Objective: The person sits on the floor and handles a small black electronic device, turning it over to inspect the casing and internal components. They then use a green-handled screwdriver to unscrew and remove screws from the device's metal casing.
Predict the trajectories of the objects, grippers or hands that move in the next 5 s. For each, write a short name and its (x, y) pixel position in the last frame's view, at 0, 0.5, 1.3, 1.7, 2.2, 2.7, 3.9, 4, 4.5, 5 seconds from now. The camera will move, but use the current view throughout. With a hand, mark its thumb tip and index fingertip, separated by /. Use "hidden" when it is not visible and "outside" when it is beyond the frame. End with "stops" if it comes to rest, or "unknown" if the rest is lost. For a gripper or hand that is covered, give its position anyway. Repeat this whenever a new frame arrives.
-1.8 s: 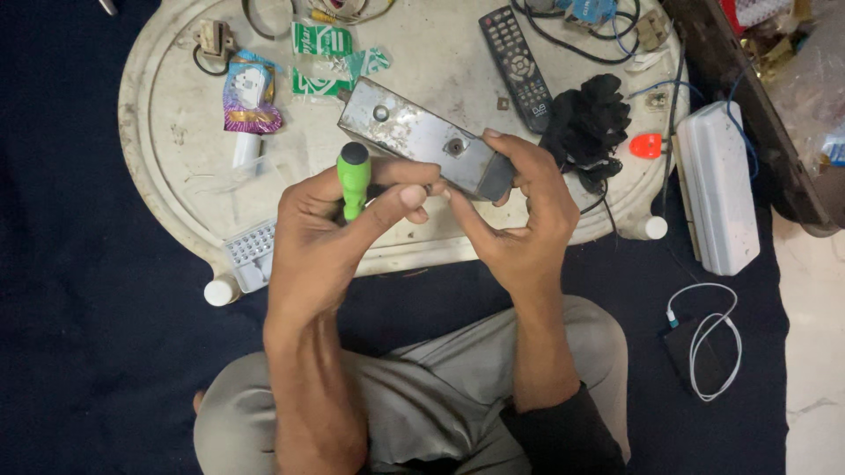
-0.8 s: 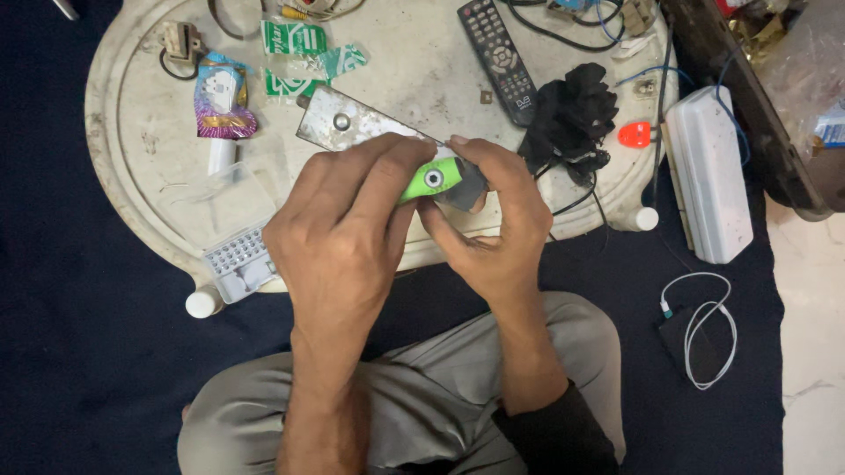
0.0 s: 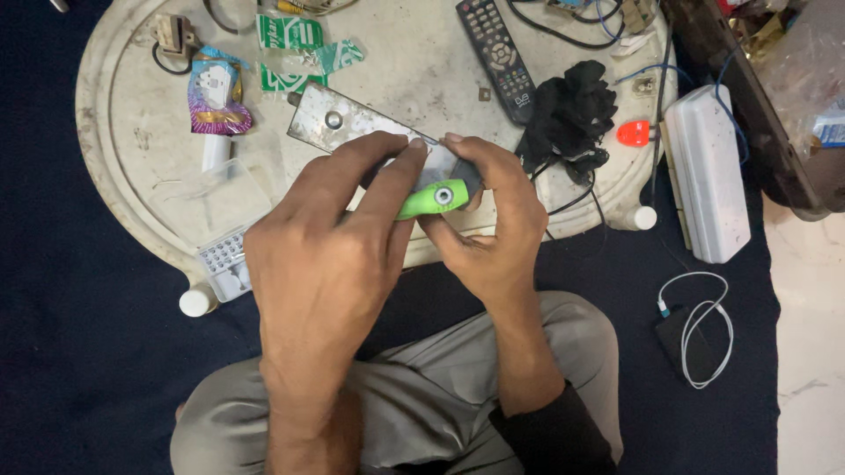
green-handled screwdriver: (412, 206) (375, 181) (345, 173) (303, 147) (352, 169) (299, 137) (378, 192) (372, 187) (310, 143) (255, 122)
metal-cased device with black end: (378, 128) (419, 171) (390, 157) (391, 153) (387, 158) (389, 148) (384, 132) (382, 128) (393, 145) (398, 144)
left hand: (409, 210)/(416, 151) (416, 168)/(394, 141) (399, 171)/(392, 127) (344, 152)/(353, 126) (406, 164)/(379, 138) (338, 159)/(330, 122) (428, 192)/(403, 140) (425, 187)/(401, 146) (365, 159)/(332, 115) (283, 132)/(242, 83)
right hand: (426, 207)/(462, 143) (419, 205)/(456, 149) (417, 202)/(457, 147) (414, 202)/(458, 148) (411, 204)/(439, 162) (416, 196)/(454, 139) (412, 205)/(443, 145) (412, 204)/(440, 145) (411, 192)/(428, 156) (430, 179)/(442, 153)

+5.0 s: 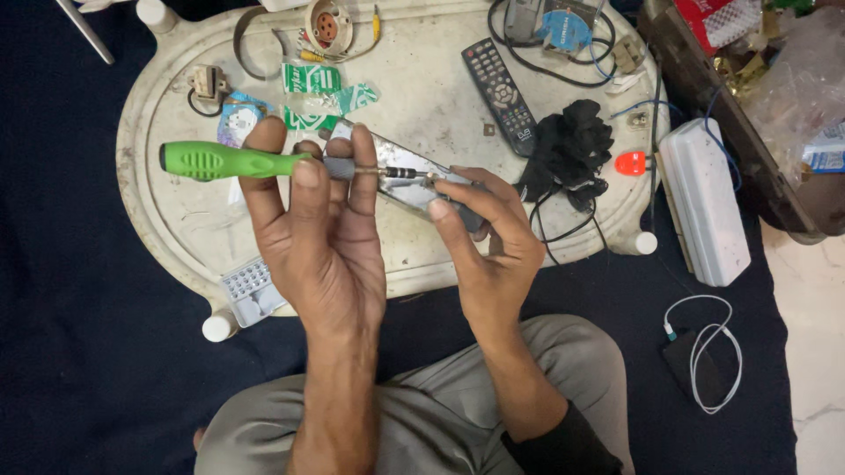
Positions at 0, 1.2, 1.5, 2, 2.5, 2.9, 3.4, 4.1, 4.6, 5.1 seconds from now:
green-handled screwdriver: (288, 165) (297, 172) (299, 172) (303, 166) (309, 168) (311, 164) (311, 164) (311, 161) (316, 160) (319, 164)
metal-cased device with black end: (407, 181) (408, 201) stops
left hand: (311, 173)/(278, 134) (326, 177)/(304, 140) (329, 178)/(308, 136) (332, 175)/(317, 136) (334, 177)/(320, 138) (337, 175)/(323, 137) (335, 171)/(321, 133) (335, 171)/(322, 131) (340, 170)/(327, 130) (342, 176)/(330, 133)
right hand: (435, 211)/(445, 188) (446, 219)/(457, 199) (442, 214)/(459, 199) (442, 218)/(461, 201) (447, 207)/(454, 191) (443, 211)/(447, 194) (435, 219)/(443, 198) (442, 213)/(453, 197) (443, 217)/(449, 197) (438, 215)/(444, 195)

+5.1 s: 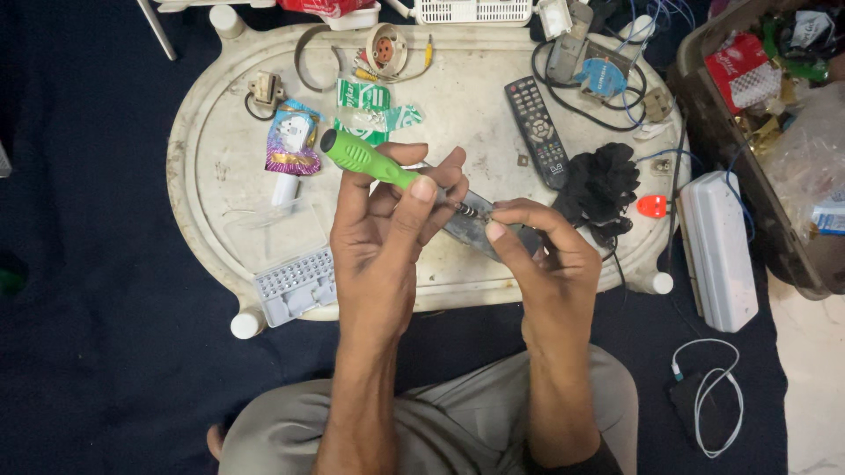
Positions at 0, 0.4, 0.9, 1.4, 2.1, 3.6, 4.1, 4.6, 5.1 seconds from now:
green-handled screwdriver: (400, 177) (404, 179) (400, 178) (406, 181) (406, 188) (423, 209) (450, 223) (504, 235) (484, 208)
metal-cased device with black end: (466, 216) (467, 218) (467, 215) (471, 215) (465, 217) (465, 217) (456, 211) (427, 182) (437, 186)
left hand: (423, 189)/(412, 150) (427, 191)/(418, 155) (424, 189)/(413, 149) (432, 191)/(420, 154) (434, 199)/(410, 153) (457, 220)/(435, 183) (490, 231)/(465, 188) (507, 235)/(506, 183) (494, 222)/(487, 186)
right hand: (491, 234)/(499, 216) (488, 234)/(501, 220) (490, 236)/(501, 224) (491, 230)/(502, 219) (487, 232)/(496, 217) (469, 251)/(496, 212) (475, 254)/(497, 214) (476, 258)/(497, 213) (474, 247)/(494, 207)

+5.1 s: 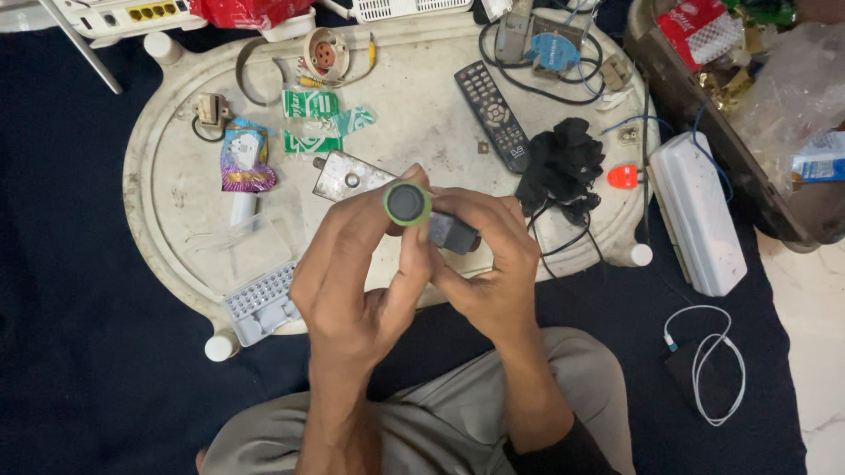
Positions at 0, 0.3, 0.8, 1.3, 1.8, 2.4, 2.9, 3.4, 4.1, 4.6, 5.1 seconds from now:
green-handled screwdriver: (407, 207) (449, 215) (410, 233) (380, 245) (400, 205) (400, 231) (388, 226) (366, 226) (356, 221) (346, 217) (349, 217)
metal-cased device with black end: (376, 185) (380, 176) (381, 179) (398, 192) stops
left hand: (423, 220)/(403, 185) (446, 224)/(410, 191) (455, 225)/(403, 195) (436, 230)/(379, 179) (432, 211)/(393, 184) (444, 211)/(376, 206) (434, 207)/(365, 197) (412, 215)/(327, 209) (404, 213)/(320, 204) (387, 208)/(305, 203) (394, 208)/(311, 199)
right hand: (426, 242)/(437, 200) (426, 248)/(437, 202) (417, 247)/(432, 201) (421, 241)/(430, 197) (422, 238)/(437, 191) (417, 243)/(436, 190) (422, 239)/(434, 190) (417, 239)/(434, 191) (415, 242)/(443, 183) stops

